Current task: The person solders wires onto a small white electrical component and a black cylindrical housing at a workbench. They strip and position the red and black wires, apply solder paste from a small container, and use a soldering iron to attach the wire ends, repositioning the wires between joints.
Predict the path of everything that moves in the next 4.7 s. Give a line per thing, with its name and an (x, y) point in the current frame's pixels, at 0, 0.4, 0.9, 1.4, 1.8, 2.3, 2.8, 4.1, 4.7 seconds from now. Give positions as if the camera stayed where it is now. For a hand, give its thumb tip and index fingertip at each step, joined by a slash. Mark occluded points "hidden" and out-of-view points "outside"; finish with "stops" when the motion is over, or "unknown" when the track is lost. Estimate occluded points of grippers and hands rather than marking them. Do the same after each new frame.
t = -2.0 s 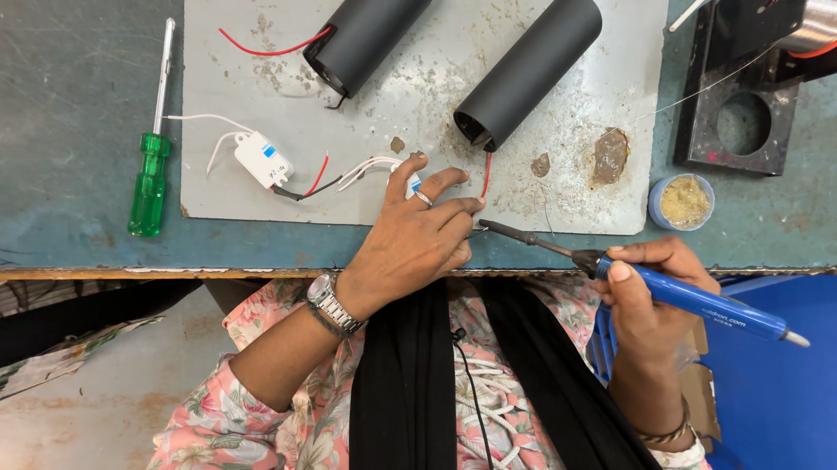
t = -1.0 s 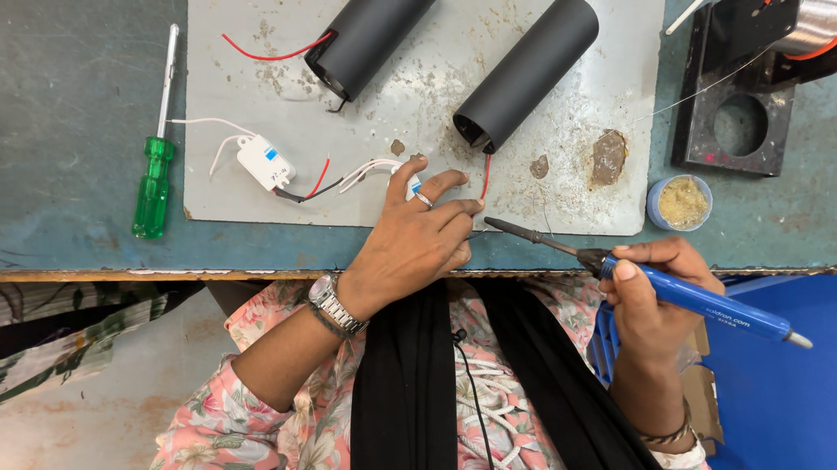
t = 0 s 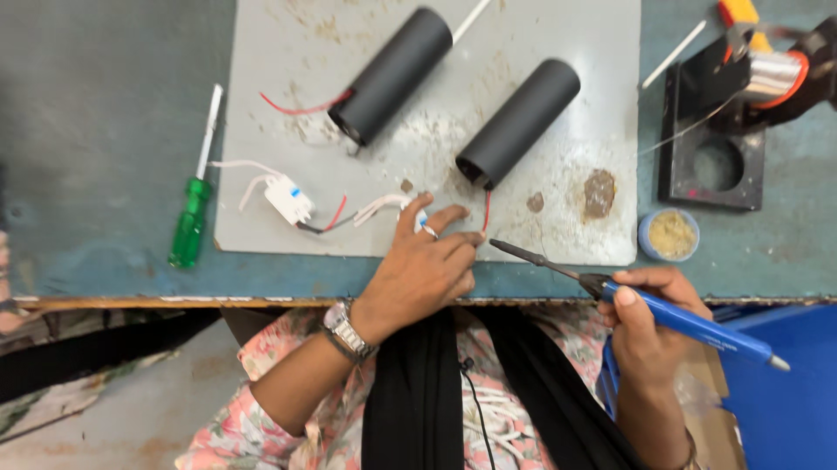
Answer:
blue-handled soldering iron: (632, 299) (757, 292) outside outside stops
black cylindrical housing: (518, 124) (518, 124) (518, 124) (518, 124) (518, 124) (497, 103) (504, 104) (534, 120) (538, 125)
small white wired component: (416, 218) (415, 214) (397, 211) (397, 211) (409, 243) (406, 232) (410, 222) (410, 250) (358, 221)
left hand: (469, 274)/(466, 256) (463, 262)/(460, 253) (443, 271)/(441, 262) (435, 253)/(434, 245) (447, 253)/(442, 247) (439, 238)/(438, 239) (404, 212)/(408, 216) (405, 237)/(398, 240) (435, 246)/(431, 239)
right hand: (626, 286)/(625, 281) (754, 286)/(751, 276) outside (775, 179)/(809, 161) (503, 199)/(486, 171) (469, 159)/(484, 149) (528, 146)/(523, 148) (503, 232)/(487, 220) (482, 224)/(474, 202)

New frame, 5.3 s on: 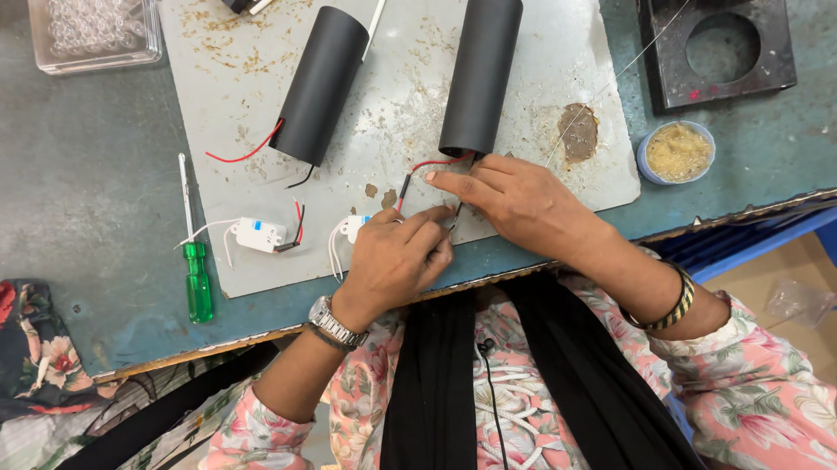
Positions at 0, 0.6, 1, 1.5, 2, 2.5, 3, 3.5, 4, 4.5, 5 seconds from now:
blue-handled soldering iron: outside outside outside outside outside outside outside outside outside (765, 276) (749, 245)
small white wired component: (361, 228) (361, 223) (361, 223) (360, 223) (360, 222) (360, 221) (367, 217) stops
left hand: (445, 236)/(435, 237) (444, 232)/(442, 226) (440, 232)/(431, 237) (439, 230)/(432, 236) (440, 229)/(432, 237) (444, 229)/(436, 233) (448, 224)/(440, 226) (455, 223)/(451, 216) (452, 224)/(446, 222) (448, 223)/(441, 229) (452, 224)/(443, 229)
right hand: (478, 198)/(435, 171) (493, 196)/(456, 165) (643, 217)/(674, 179) (646, 220)/(679, 185) (655, 219)/(692, 185) (722, 205)/(805, 164) outside outside outside (765, 245)/(764, 248) (736, 213)/(737, 219)

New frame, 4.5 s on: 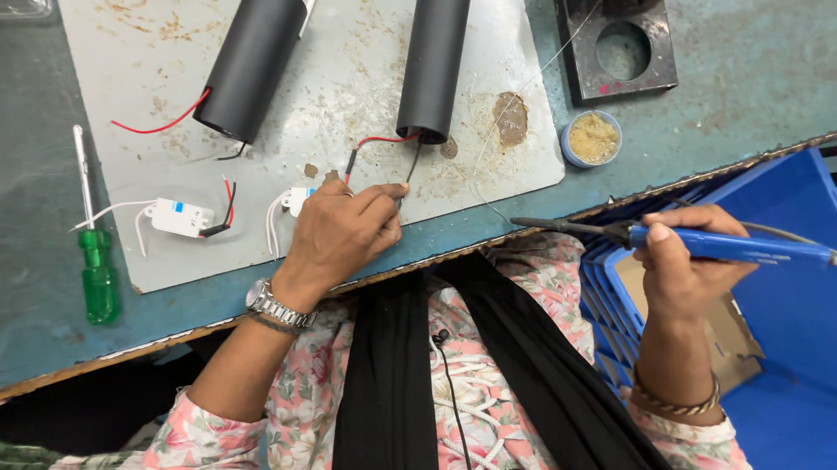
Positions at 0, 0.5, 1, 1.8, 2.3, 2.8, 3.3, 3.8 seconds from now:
blue-handled soldering iron: (662, 239) (653, 208) (617, 207) (534, 202) (542, 203) (540, 201) (670, 209) (652, 197)
right hand: (660, 222)/(659, 226) (638, 194)/(639, 200) (614, 189)/(614, 190) (515, 193)/(517, 184) (521, 193)/(524, 185) (521, 191)/(524, 182) (668, 190)/(665, 196) (642, 181)/(642, 191)

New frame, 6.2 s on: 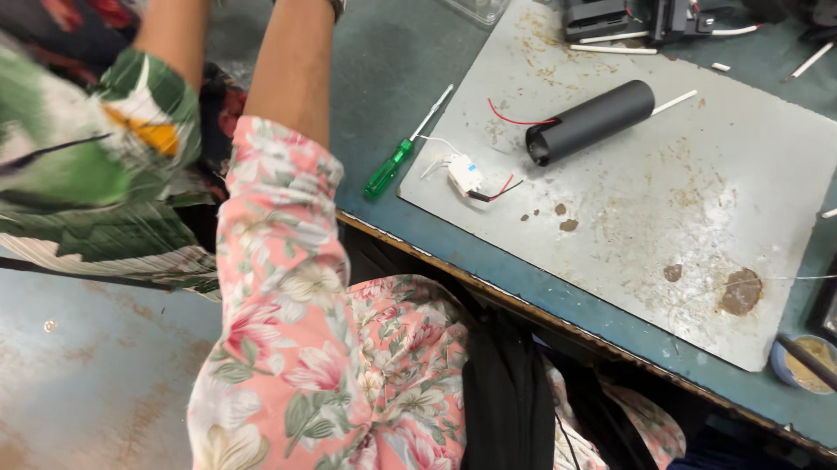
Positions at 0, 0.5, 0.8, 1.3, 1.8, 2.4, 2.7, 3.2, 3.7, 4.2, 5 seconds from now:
blue-handled soldering iron: hidden hidden outside (818, 436) outside (817, 442) (797, 391) outside outside (812, 401) (671, 356)
black cylindrical housing: (590, 123) (590, 123) (590, 123) (588, 131) (693, 214) (738, 222) stops
small white wired component: (464, 174) (464, 174) (464, 174) (464, 174) (464, 174) (464, 174) (464, 174) (458, 187) (524, 232) (536, 266) (555, 290)
small blue tub of solder paste: (807, 363) (807, 363) (807, 363) (807, 363) (807, 363) (807, 363) (807, 363) (807, 363) (807, 363) (721, 365) (605, 341)

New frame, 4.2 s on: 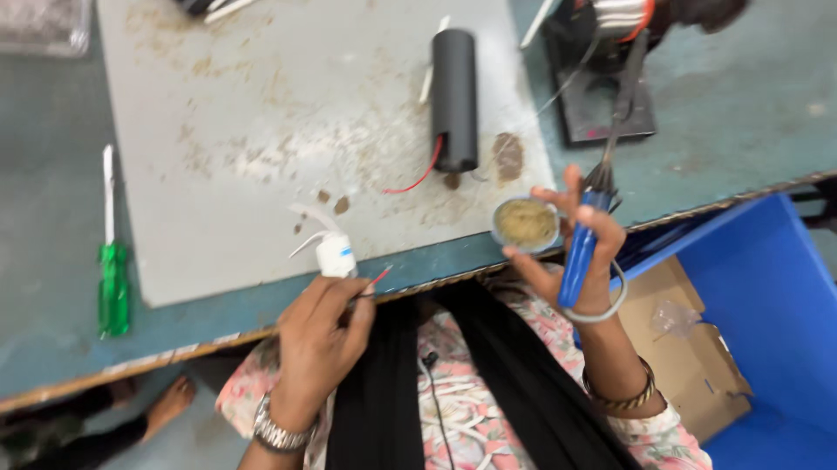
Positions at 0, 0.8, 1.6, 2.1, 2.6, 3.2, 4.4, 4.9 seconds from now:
blue-handled soldering iron: (596, 198) (492, 243) (489, 238) (557, 207) (643, 175) (439, 168) (443, 186) (442, 169)
small white wired component: (336, 256) (366, 267) (365, 266) (367, 264) (178, 229) (272, 216) (319, 214) (306, 207)
small blue tub of solder paste: (526, 223) (432, 280) (429, 278) (486, 245) (586, 185) stops
left hand: (367, 295)/(365, 285) (399, 304)/(389, 294) (397, 297)/(388, 290) (374, 292)/(371, 281) (234, 243)/(230, 238) (338, 245)/(338, 238) (381, 249)/(377, 243) (421, 241)/(414, 231)
right hand: (508, 251)/(576, 214) (442, 305)/(473, 269) (441, 304)/(473, 263) (488, 273)/(545, 229) (548, 206)/(618, 179) (432, 206)/(426, 180) (433, 225)/(432, 201) (430, 211)/(434, 181)

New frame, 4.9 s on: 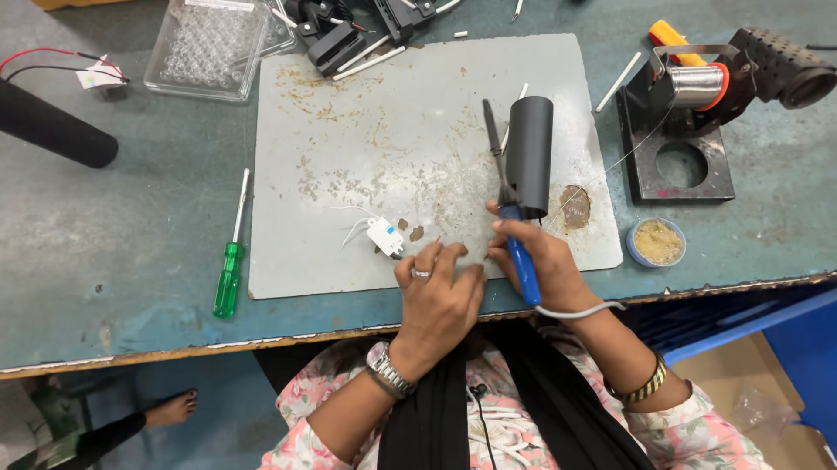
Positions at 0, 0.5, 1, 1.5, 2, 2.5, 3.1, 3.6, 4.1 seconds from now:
blue-handled soldering iron: (510, 215) (531, 198) (544, 190) (549, 187) (541, 188) (537, 194) (521, 219) (512, 221) (504, 227)
small white wired component: (386, 236) (384, 233) (382, 233) (381, 229) (380, 233) (382, 234) (382, 231) (386, 235) (408, 221)
left hand: (483, 280)/(478, 269) (486, 249)/(476, 245) (477, 256)/(471, 238) (485, 248)/(476, 250) (485, 257)/(486, 257) (489, 266)/(484, 255) (426, 263)/(430, 243) (434, 260)/(433, 245) (438, 265)/(438, 257)
right hand: (494, 253)/(503, 225) (498, 244)/(524, 213) (499, 242)/(533, 206) (501, 240)/(537, 201) (498, 238)/(531, 203) (499, 243)/(527, 208) (500, 252)/(510, 229) (497, 253)/(500, 234) (504, 260)/(494, 238)

